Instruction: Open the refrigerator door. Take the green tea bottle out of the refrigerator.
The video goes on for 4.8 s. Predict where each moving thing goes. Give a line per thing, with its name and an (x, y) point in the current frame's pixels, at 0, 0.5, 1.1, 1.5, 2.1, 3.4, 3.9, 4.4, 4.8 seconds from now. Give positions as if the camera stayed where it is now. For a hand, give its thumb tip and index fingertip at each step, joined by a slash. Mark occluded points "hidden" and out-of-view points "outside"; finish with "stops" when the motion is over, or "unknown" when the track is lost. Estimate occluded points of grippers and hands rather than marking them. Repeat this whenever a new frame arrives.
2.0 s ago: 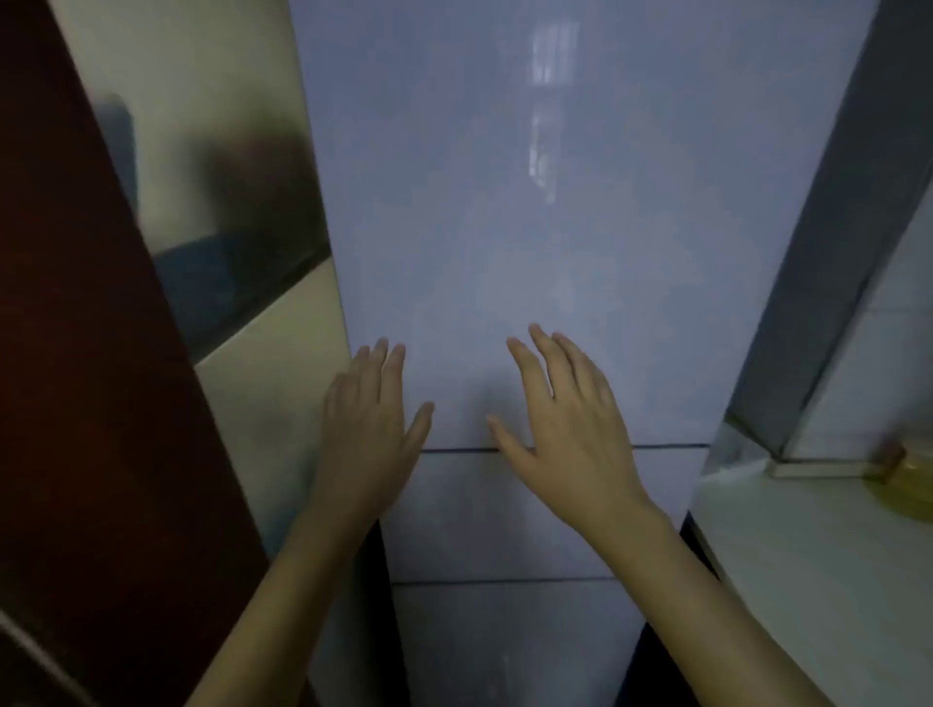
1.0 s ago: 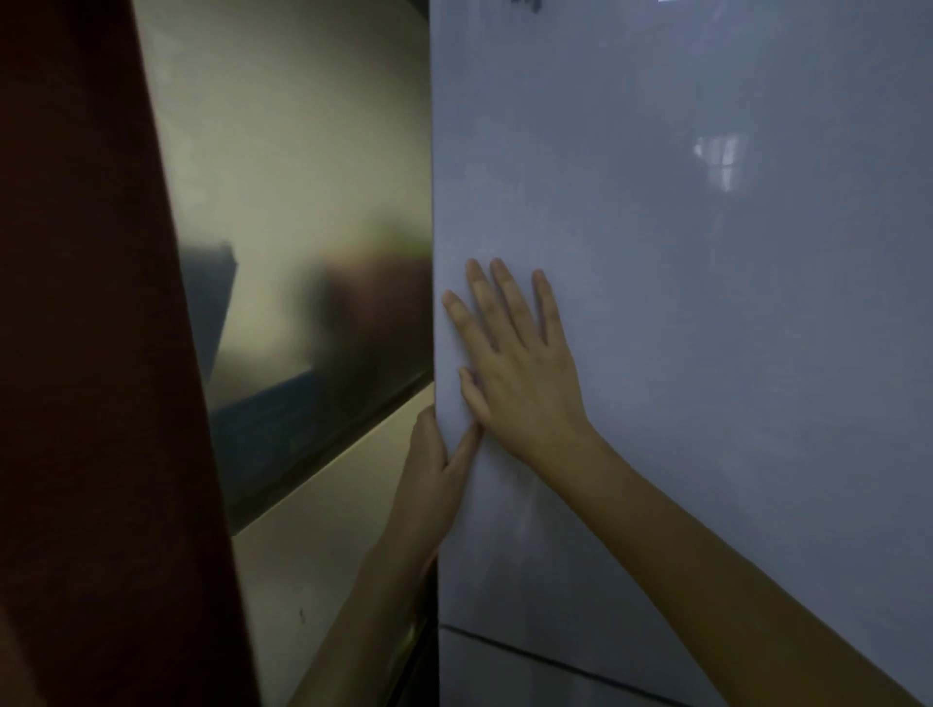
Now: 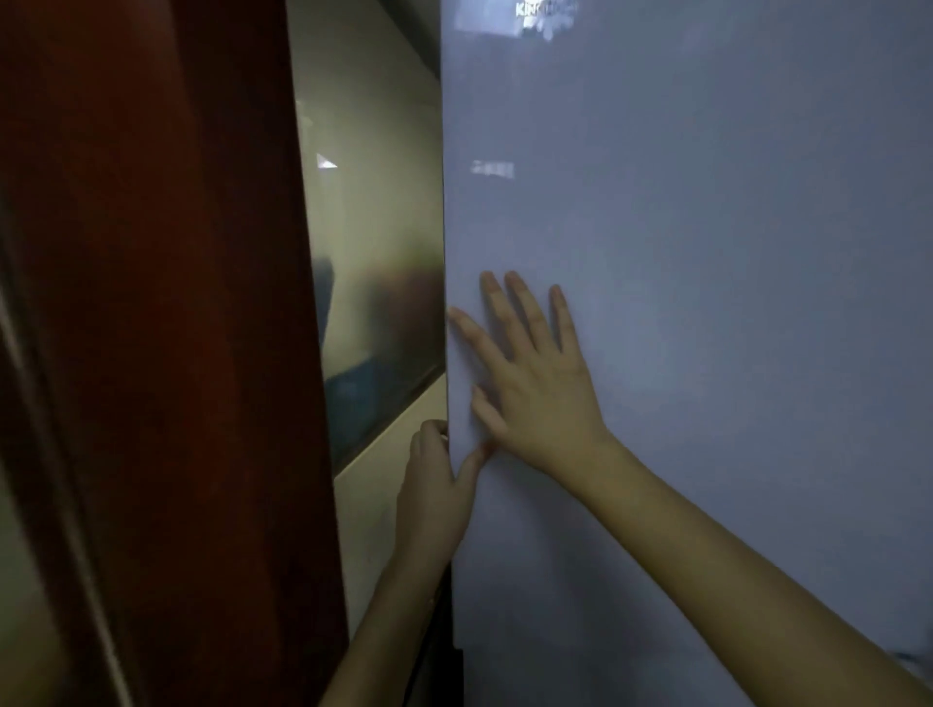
white upper refrigerator door: (685, 335) (753, 366) (805, 361) (830, 409) outside stops
left hand: (487, 436)/(463, 437) (523, 591)/(492, 573) outside unknown
right hand: (477, 380)/(468, 299) (484, 439)/(491, 304) outside/(826, 499) unknown

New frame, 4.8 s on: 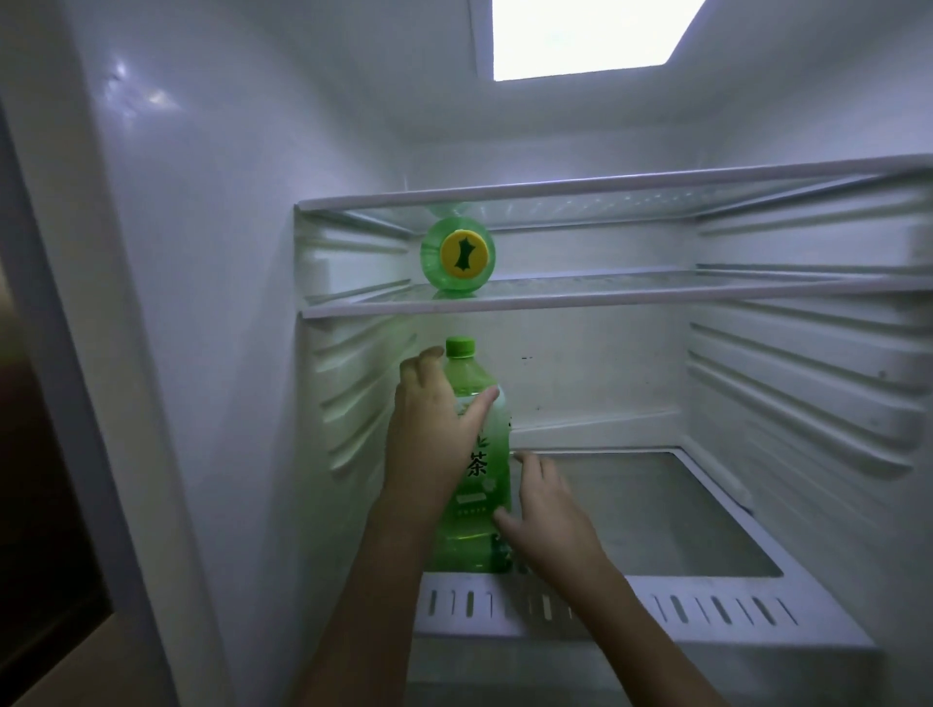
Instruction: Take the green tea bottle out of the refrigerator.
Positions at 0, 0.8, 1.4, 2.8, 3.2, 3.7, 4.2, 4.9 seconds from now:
left hand: (494, 388)/(442, 348) (512, 390)/(464, 374) (515, 413)/(447, 395) unknown
right hand: (495, 504)/(510, 454) (479, 510)/(489, 459) (480, 520)/(481, 466) unknown

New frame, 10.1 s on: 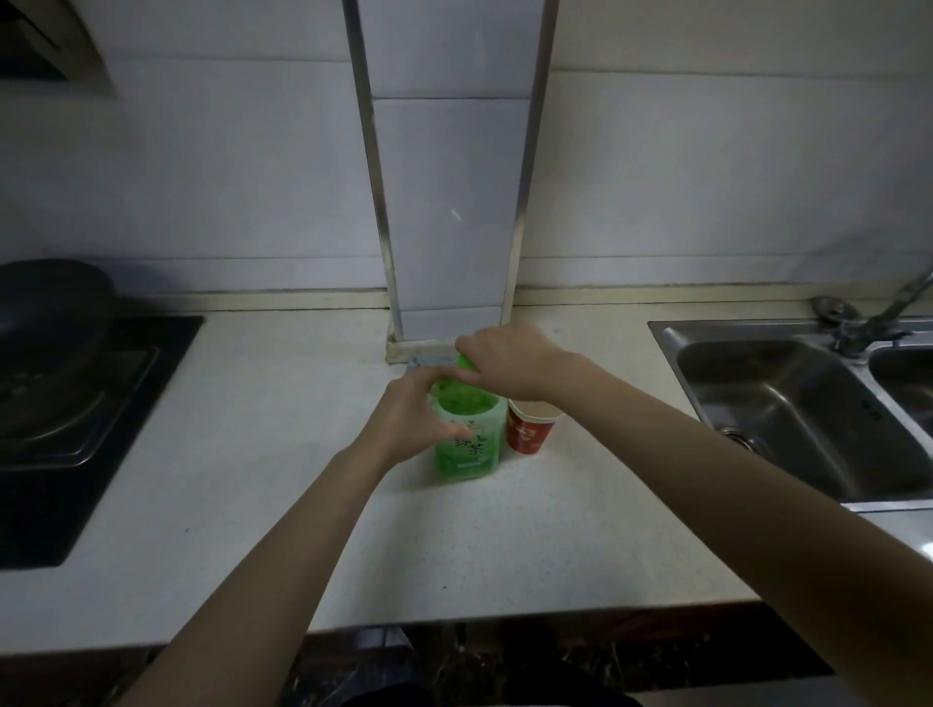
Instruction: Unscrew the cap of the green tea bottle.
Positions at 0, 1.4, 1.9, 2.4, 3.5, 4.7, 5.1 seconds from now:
green bottle cap: (466, 361) (469, 363) (471, 363) (465, 342) (392, 435) (404, 462) (404, 462)
left hand: (478, 433)/(468, 378) (475, 433)/(465, 380) (476, 432)/(463, 378) (476, 434)/(455, 373) (398, 445)/(391, 437) (498, 442)/(461, 391) (498, 442)/(460, 385)
right hand: (442, 365)/(478, 356) (450, 380)/(456, 341) (477, 376)/(452, 363) (451, 356)/(458, 334) (436, 376)/(443, 344) (530, 401)/(523, 363) (527, 430)/(555, 371)

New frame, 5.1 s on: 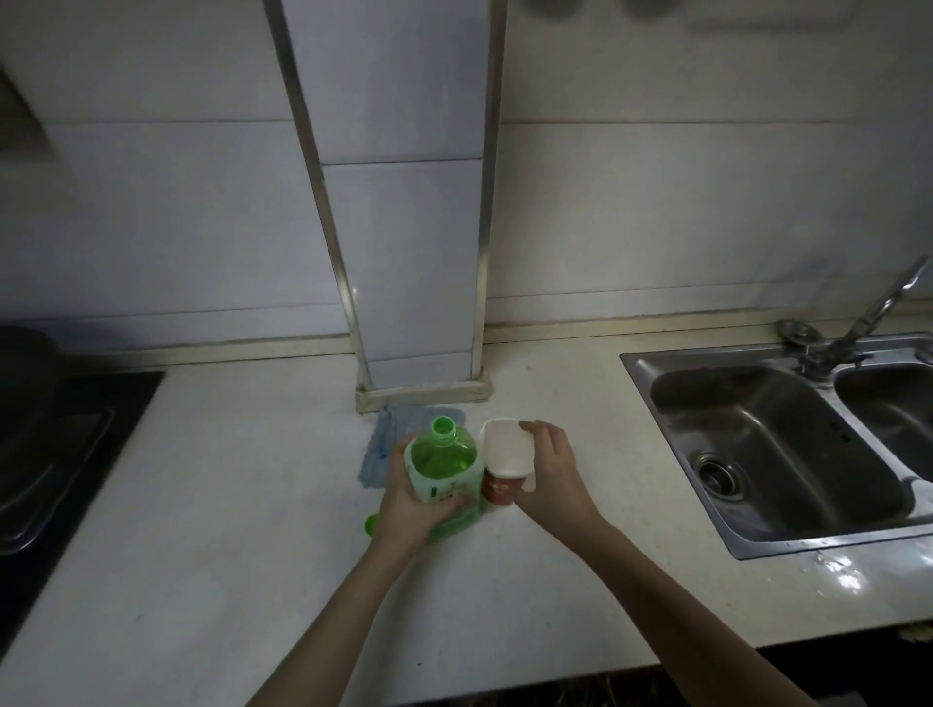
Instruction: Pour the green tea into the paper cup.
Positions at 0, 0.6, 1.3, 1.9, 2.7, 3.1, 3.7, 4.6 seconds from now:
large green tea bottle: (445, 477) (444, 478) (444, 475) (414, 384) (351, 404) (363, 408) (365, 385) (367, 373)
red and white paper cup: (506, 461) (509, 459) (510, 463) (512, 399) (461, 443) (465, 450) stops
left hand: (470, 502)/(428, 444) (477, 497)/(428, 451) (479, 497)/(431, 453) (455, 409)/(400, 369) (354, 431)/(341, 389) (351, 426)/(361, 389) (351, 406)/(365, 372) (349, 391)/(371, 354)
right hand: (499, 489)/(525, 424) (496, 488)/(542, 424) (503, 502)/(519, 441) (501, 441)/(526, 370) (451, 489)/(484, 418) (453, 497)/(487, 422) stops

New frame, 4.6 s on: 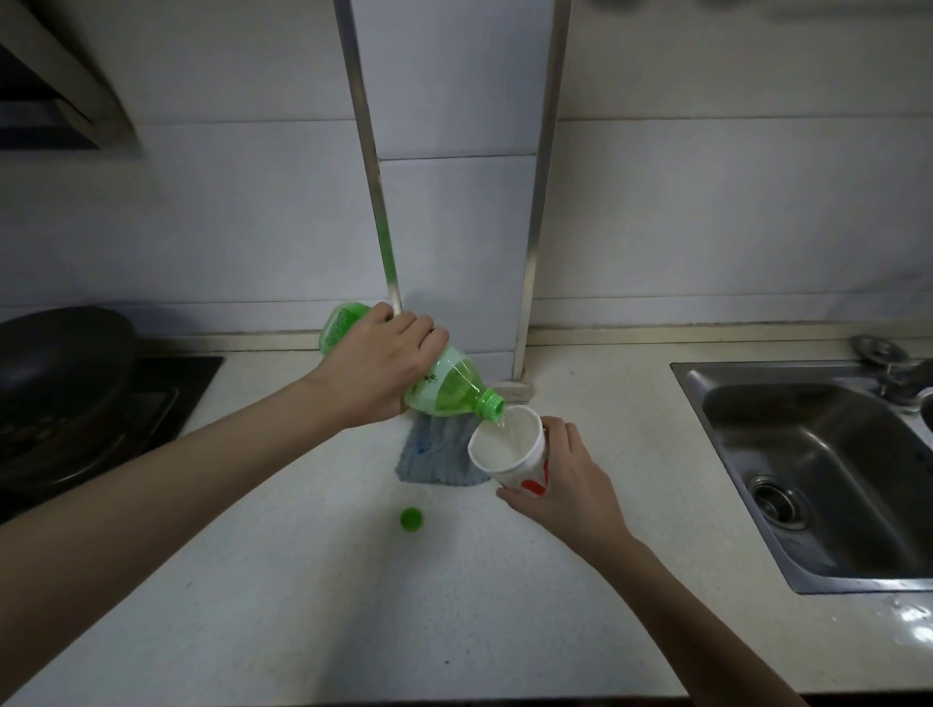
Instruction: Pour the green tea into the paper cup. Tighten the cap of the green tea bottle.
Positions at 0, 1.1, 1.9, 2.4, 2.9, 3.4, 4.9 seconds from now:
large green tea bottle: (411, 364) (416, 352) (409, 340) (412, 336) (441, 379) (443, 424) (329, 473)
left hand: (393, 381)/(416, 347) (404, 371)/(427, 335) (391, 354)/(421, 320) (399, 352)/(423, 314) (464, 412)/(432, 364) (472, 440)/(428, 392) (358, 488)/(313, 444)
right hand: (494, 495)/(530, 426) (492, 495)/(528, 426) (488, 492)/(524, 425) (487, 498)/(524, 431) (482, 476)/(524, 418) (501, 482)/(530, 437) (403, 516)/(408, 487)

